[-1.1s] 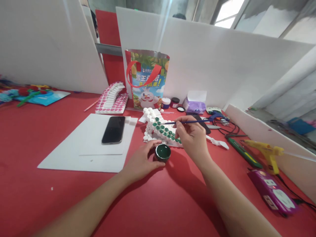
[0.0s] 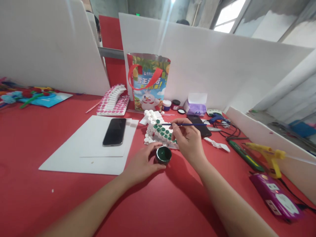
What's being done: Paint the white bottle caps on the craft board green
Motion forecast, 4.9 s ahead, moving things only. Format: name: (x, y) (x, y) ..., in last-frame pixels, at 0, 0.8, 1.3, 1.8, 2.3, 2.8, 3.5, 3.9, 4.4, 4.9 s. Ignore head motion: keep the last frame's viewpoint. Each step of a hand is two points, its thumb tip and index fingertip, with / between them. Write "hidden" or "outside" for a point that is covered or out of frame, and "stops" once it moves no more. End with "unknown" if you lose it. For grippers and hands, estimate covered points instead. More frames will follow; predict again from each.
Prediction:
small jar of green paint: (163, 155) (163, 156) (162, 158) (155, 161) (148, 159) (148, 159) (142, 154) (137, 151) (136, 152) (146, 157)
blue paintbrush: (184, 124) (186, 125) (196, 129) (197, 141) (201, 144) (206, 140) (157, 140) (151, 138) (161, 146) (190, 159)
craft board with white bottle caps: (162, 132) (162, 132) (162, 132) (162, 132) (162, 132) (162, 132) (162, 132) (168, 131) (169, 134) (173, 142)
left hand: (166, 165)/(163, 145) (166, 166)/(164, 146) (164, 167)/(162, 146) (155, 171)/(158, 146) (149, 169)/(150, 146) (149, 168)/(149, 145) (143, 163)/(141, 139) (140, 157)/(136, 136) (139, 158)/(135, 137) (148, 165)/(148, 145)
right hand: (173, 124)/(172, 126) (175, 123)/(175, 125) (183, 130)/(187, 125) (182, 144)/(190, 136) (184, 150)/(194, 141) (198, 145)/(199, 139) (155, 151)/(148, 147) (150, 148)/(146, 148) (160, 155)/(152, 154) (181, 166)/(172, 161)

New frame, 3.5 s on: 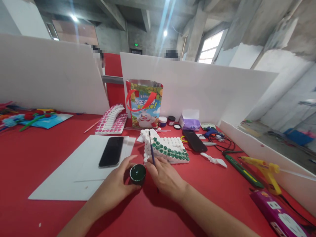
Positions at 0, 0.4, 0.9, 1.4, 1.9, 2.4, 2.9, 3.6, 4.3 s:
small jar of green paint: (138, 174) (133, 171) (132, 172) (142, 178) (150, 184) (153, 184) (152, 184) stops
blue paintbrush: (153, 159) (147, 156) (157, 165) (185, 178) (200, 148) (192, 153) (185, 159) (179, 164) (183, 159)
craft board with white bottle caps: (164, 149) (164, 148) (164, 151) (167, 159) stops
left hand: (139, 184)/(137, 158) (136, 178)/(133, 154) (135, 179)/(131, 156) (144, 187)/(144, 164) (153, 199)/(153, 173) (158, 201)/(157, 179) (159, 200)/(156, 176) (160, 199)/(156, 176) (160, 196)/(155, 175)
right hand: (151, 170)/(144, 166) (146, 167)/(142, 167) (156, 175)/(148, 174) (177, 186)/(167, 182) (215, 135)/(185, 143) (192, 148)/(186, 156) (178, 158)/(176, 167) (172, 163)/(172, 172) (178, 154)/(179, 163)

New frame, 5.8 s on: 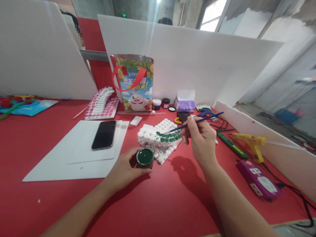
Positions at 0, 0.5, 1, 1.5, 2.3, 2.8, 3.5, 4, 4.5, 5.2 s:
blue paintbrush: (191, 124) (190, 124) (191, 125) (193, 125) (176, 135) (193, 124) stops
right hand: (188, 116)/(187, 126) (185, 118)/(184, 127) (186, 118)/(185, 128) (188, 119)/(186, 130) (168, 132)/(170, 144) (191, 116)/(190, 127) (189, 117)/(187, 127) (187, 118)/(185, 128) (188, 117)/(187, 127) (187, 120)/(185, 130)

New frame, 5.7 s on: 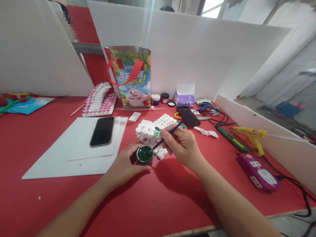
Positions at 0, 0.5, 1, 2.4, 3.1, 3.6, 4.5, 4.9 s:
blue paintbrush: (168, 135) (191, 119) (191, 118) (189, 119) (189, 118) (187, 118) (182, 95) (189, 88)
right hand: (161, 131)/(164, 142) (190, 109)/(187, 122) (188, 110)/(187, 122) (185, 111)/(184, 121) (185, 110)/(184, 121) (181, 112)/(179, 122) (171, 91)/(176, 104) (180, 88)/(182, 99)

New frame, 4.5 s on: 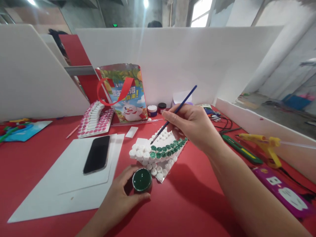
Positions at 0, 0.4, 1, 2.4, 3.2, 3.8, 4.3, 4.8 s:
blue paintbrush: (173, 115) (180, 107) (171, 118) (159, 122) (159, 123) (161, 121) (161, 121) (158, 123)
right hand: (160, 112)/(168, 123) (169, 108)/(174, 119) (160, 117)/(168, 128) (150, 125)/(157, 134) (150, 124)/(156, 133) (151, 123)/(160, 133) (150, 125)/(160, 134) (149, 127)/(157, 137)

